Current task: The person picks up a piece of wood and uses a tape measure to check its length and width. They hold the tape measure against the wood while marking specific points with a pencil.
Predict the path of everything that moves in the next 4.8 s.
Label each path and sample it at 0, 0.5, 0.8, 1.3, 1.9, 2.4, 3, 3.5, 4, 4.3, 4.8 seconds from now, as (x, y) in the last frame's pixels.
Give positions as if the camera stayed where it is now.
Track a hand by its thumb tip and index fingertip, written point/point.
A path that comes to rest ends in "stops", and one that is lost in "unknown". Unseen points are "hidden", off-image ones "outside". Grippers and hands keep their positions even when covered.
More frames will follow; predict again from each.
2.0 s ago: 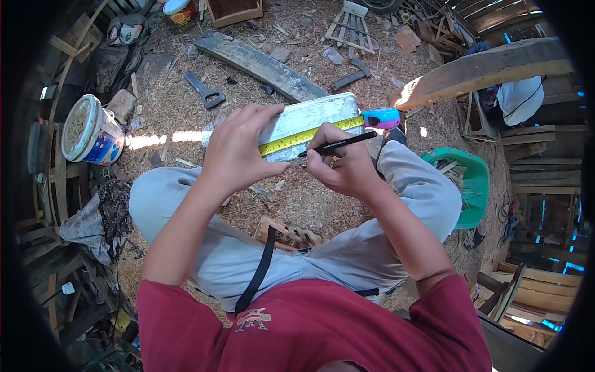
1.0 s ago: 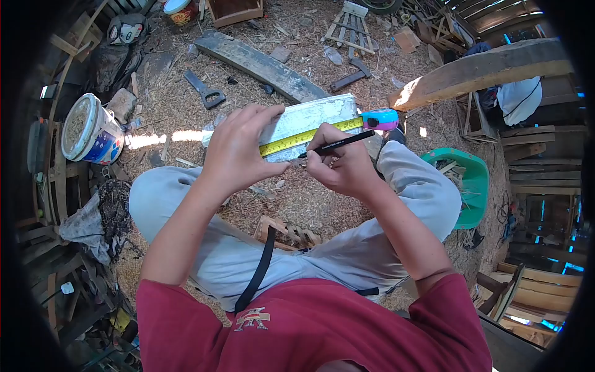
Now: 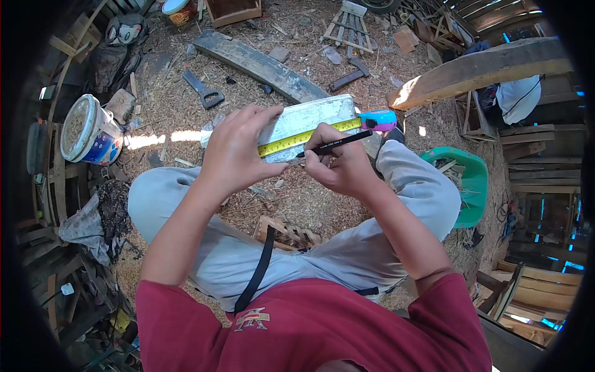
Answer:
blue and pink tape measure: (377, 121) (377, 120) (377, 120) (378, 120) (378, 120) (377, 119) (378, 118) (377, 118) (376, 118) (376, 118) (375, 139)

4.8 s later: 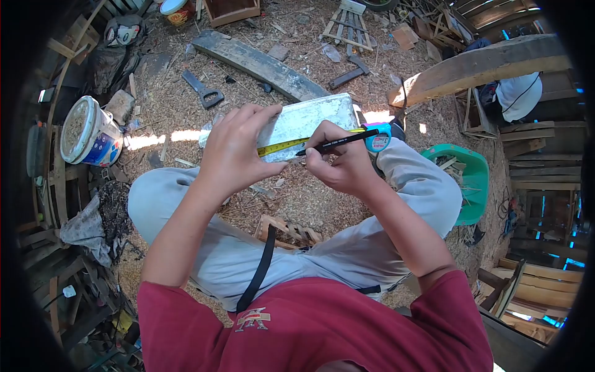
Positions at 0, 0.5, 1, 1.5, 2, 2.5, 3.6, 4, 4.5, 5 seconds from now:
white weathered wooden plank: (283, 128) (279, 133) (271, 125) (285, 125) (276, 137) (252, 152) (264, 172) (269, 175) (270, 167) (271, 167)
blue and pink tape measure: (377, 137) (360, 154) (262, 164) (283, 176) (284, 177) (302, 189) (283, 194) (283, 186) (353, 154) (353, 158)
black pencil: (340, 141) (395, 125) (373, 149) (312, 182) (300, 186) (327, 178) (313, 190) (299, 189) (372, 152) (371, 157)
left hand: (276, 162)/(277, 109) (278, 166)/(278, 113) (261, 158)/(263, 101) (276, 163)/(274, 100) (276, 170)/(273, 113) (246, 179)/(252, 131) (263, 199)/(261, 161) (271, 205)/(270, 163) (263, 197)/(261, 146) (258, 196)/(263, 145)
right hand: (307, 153)/(314, 152) (372, 113)/(372, 102) (354, 145)/(360, 136) (294, 196)/(292, 169) (280, 193)/(284, 167) (304, 188)/(301, 183) (293, 202)/(293, 176) (288, 203)/(284, 182) (359, 165)/(352, 147) (359, 169)/(350, 150)

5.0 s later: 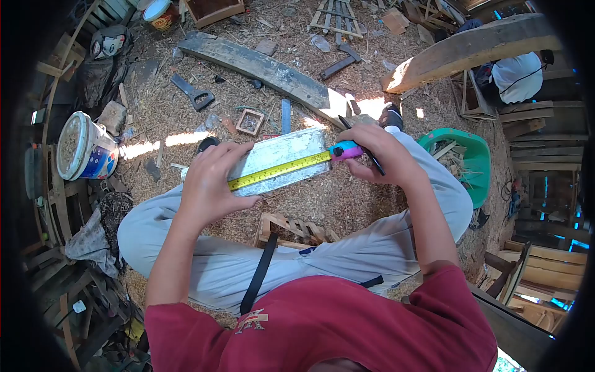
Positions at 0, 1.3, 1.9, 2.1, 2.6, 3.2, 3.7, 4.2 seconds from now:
white weathered wooden plank: (260, 167) (270, 178) (268, 174) (268, 174) (268, 160) (282, 121) (275, 134) (273, 138)
blue and pink tape measure: (346, 151) (344, 178) (342, 179) (341, 180) (343, 173) (364, 155) stops
black pencil: (364, 149) (347, 160) (347, 162) (344, 164) (350, 157) (377, 137) stops
left hand: (250, 198)/(250, 146) (257, 206)/(264, 157) (256, 202)/(264, 154) (258, 200)/(265, 154) (255, 185)/(264, 140) (188, 130)/(185, 115) (216, 154)/(224, 131) (208, 148)/(221, 132)
right hand: (353, 162)/(342, 142) (327, 162)/(332, 169) (327, 165)/(331, 172) (324, 167)/(329, 171) (327, 157)/(330, 164) (354, 136)/(350, 136) (356, 141)/(350, 143) (356, 140)/(348, 140)

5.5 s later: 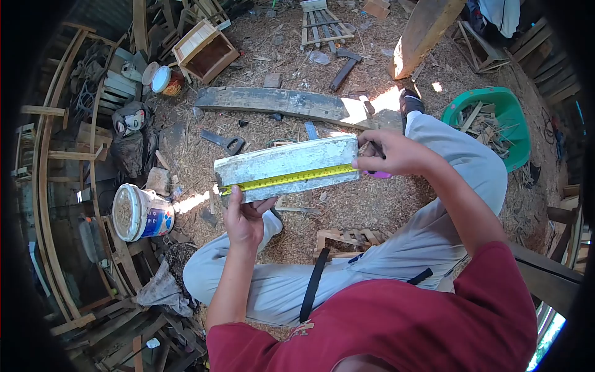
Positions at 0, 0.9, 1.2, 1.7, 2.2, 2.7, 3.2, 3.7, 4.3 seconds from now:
white weathered wooden plank: (287, 168) (279, 173) (274, 173) (274, 165) (280, 163) (272, 162) (277, 169) stops
blue and pink tape measure: (377, 170) (371, 171) (364, 167) (357, 144) (361, 139) (365, 138) (361, 154) (360, 157) (361, 160)
black pencil: (377, 149) (372, 147) (371, 140) (370, 129) (375, 125) (381, 126) (370, 148) (367, 152) (371, 156)
left hand: (233, 187)/(248, 174) (224, 188)/(239, 176) (220, 190)/(235, 177) (217, 189)/(232, 177) (220, 187)/(238, 174) (209, 190)/(227, 175) (220, 190)/(233, 176) (218, 188)/(233, 176) (225, 185)/(238, 176)
right hand: (356, 167)/(357, 155) (347, 161)/(353, 167) (351, 169)/(349, 158) (348, 132)/(354, 133) (353, 127)/(360, 129) (356, 127)/(364, 128) (352, 160)/(356, 149) (354, 159)/(356, 150) (350, 162)/(358, 156)

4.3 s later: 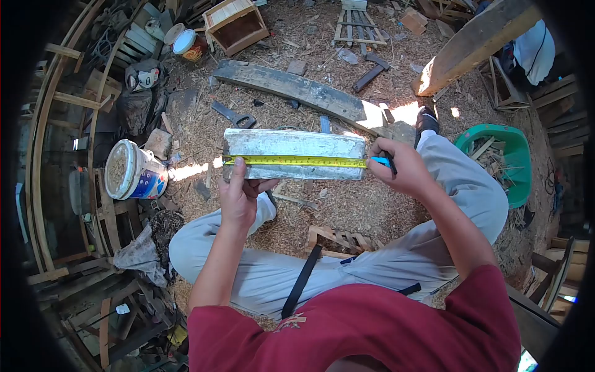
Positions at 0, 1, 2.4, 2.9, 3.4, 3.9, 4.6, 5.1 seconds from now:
white weathered wooden plank: (295, 154) (246, 140) (268, 142) (319, 136) (362, 171) (337, 184) (290, 154) (291, 157)
blue and pink tape measure: (380, 165) (410, 154) (408, 144) (384, 147) (389, 136) (354, 153) (358, 155) (353, 158)
black pencil: (390, 163) (417, 146) (419, 137) hidden hidden hidden (368, 153) (364, 156)
left hand: (238, 159)/(252, 152) (179, 161)/(201, 146) (196, 162)/(213, 148) (271, 182)/(272, 156) (325, 267)/(339, 199) (318, 182)/(318, 174) (255, 162)/(245, 128) (254, 168)/(249, 134)
right hand: (370, 164)/(377, 160) (400, 155)/(404, 152) (394, 140)/(397, 144) (387, 125)/(373, 127) (392, 114)/(382, 115) (342, 141)/(339, 146) (342, 155)/(347, 154) (340, 159)/(345, 155)

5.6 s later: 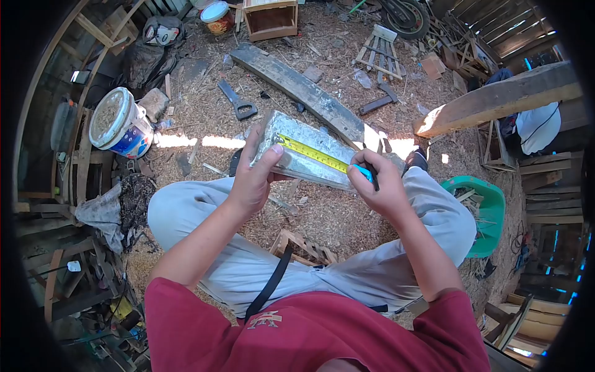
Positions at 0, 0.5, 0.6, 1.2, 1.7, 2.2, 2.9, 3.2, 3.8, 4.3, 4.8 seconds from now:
white weathered wooden plank: (309, 154) (309, 159) (310, 160) (306, 167) (305, 165) (306, 156) stops
blue and pink tape measure: (361, 174) (361, 175) (361, 175) (346, 185) (347, 184) (346, 178) (352, 175) (348, 175) (347, 174) stops
black pencil: (372, 174) (372, 176) (372, 176) (356, 183) (357, 182) (361, 171) (365, 168) (363, 170) stops
left hand: (277, 146)/(272, 122) (281, 147)/(274, 129) (284, 148)/(278, 125) (291, 154)/(286, 131) (289, 150)/(284, 129) (277, 141)/(273, 124) (261, 131)/(254, 118) stops
right hand: (351, 169)/(356, 170) (351, 172)/(356, 170) (351, 172)/(356, 171) (336, 181)/(340, 178) (336, 180)/(341, 177) (337, 177)/(348, 169) (337, 180)/(356, 171) (336, 185)/(353, 170) (340, 184)/(351, 168) (340, 183)/(353, 170) (340, 189)/(354, 173)

